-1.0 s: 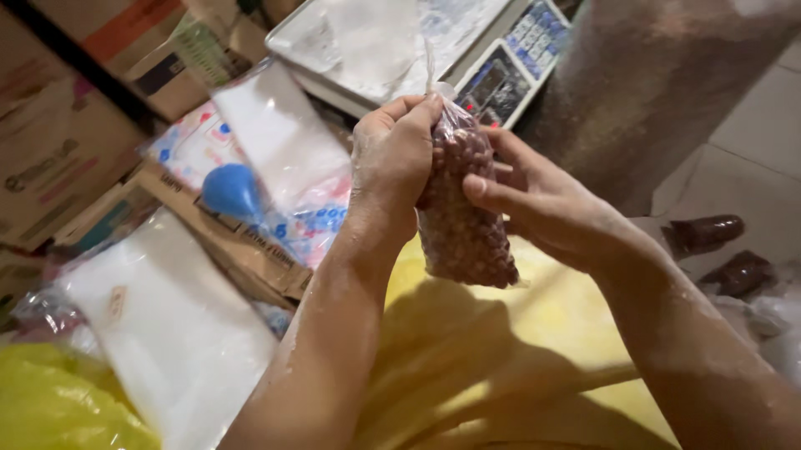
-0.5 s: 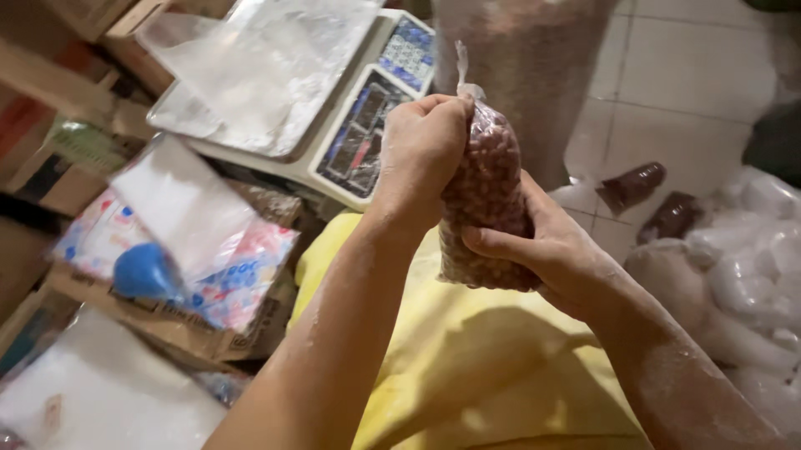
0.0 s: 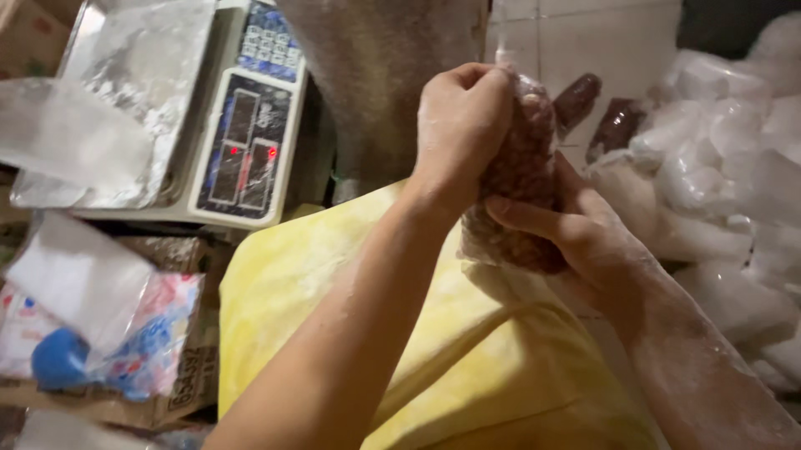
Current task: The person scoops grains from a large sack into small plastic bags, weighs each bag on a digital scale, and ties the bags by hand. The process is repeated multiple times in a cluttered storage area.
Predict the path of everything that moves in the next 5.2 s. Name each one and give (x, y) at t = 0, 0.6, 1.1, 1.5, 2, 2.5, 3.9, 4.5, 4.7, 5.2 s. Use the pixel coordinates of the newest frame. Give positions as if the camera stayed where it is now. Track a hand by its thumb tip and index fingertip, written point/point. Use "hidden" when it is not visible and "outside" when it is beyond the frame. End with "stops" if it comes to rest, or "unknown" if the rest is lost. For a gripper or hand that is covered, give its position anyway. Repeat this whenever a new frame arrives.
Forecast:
small tied bag of red-brown grains: (519, 177) (668, 78) hidden hidden hidden (543, 141) stops
small empty clear plastic bag: hidden hidden hidden hidden hidden hidden (68, 356) (131, 240) (169, 257) (158, 288)
left hand: (502, 72)/(514, 81) (679, 84)/(656, 92) (630, 116)/(623, 116) (594, 123)/(597, 120) (383, 183)/(394, 164) (121, 360)/(77, 340) (100, 376)/(24, 349) (141, 334)/(146, 317) (132, 316)/(140, 307) (189, 288)/(213, 290)
right hand: (495, 208)/(498, 149) (721, 58)/(734, 53) (651, 102)/(654, 92) (632, 98)/(634, 90) (459, 111)/(456, 103) (177, 302)/(161, 296) (52, 338)/(70, 330) (112, 167)/(111, 142) (177, 196)/(174, 138) (188, 320)/(177, 279)

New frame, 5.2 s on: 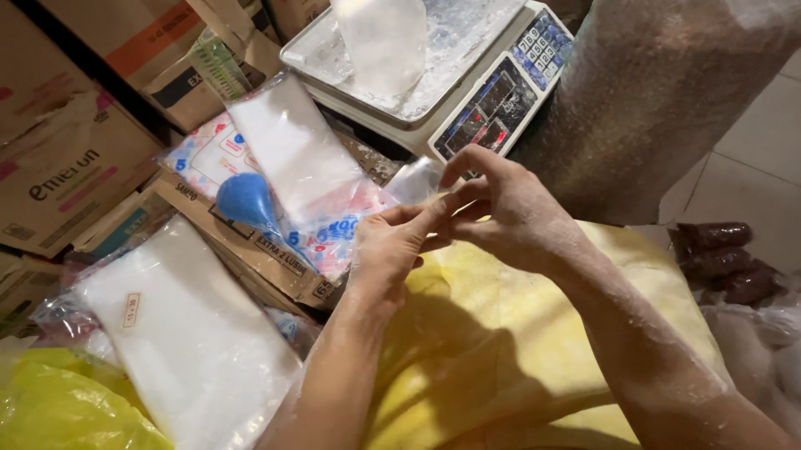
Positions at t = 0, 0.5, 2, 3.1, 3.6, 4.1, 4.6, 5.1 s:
small empty clear plastic bag: (419, 185) (434, 186) (421, 126) (583, 66) (573, 79) (579, 81) (556, 83) (563, 86)
translucent plastic scoop: (382, 48) (382, 48) (421, 1) outside outside outside outside outside
left hand: (443, 200)/(441, 214) (433, 205)/(428, 211) (388, 123)/(404, 90) (551, 27)/(570, 6) (543, 57)/(563, 32) (554, 58)/(563, 40) (531, 69)/(544, 47) (533, 74)/(551, 46)
right hand: (439, 225)/(448, 187) (456, 217)/(450, 192) outside/(437, 11) outside outside outside outside outside

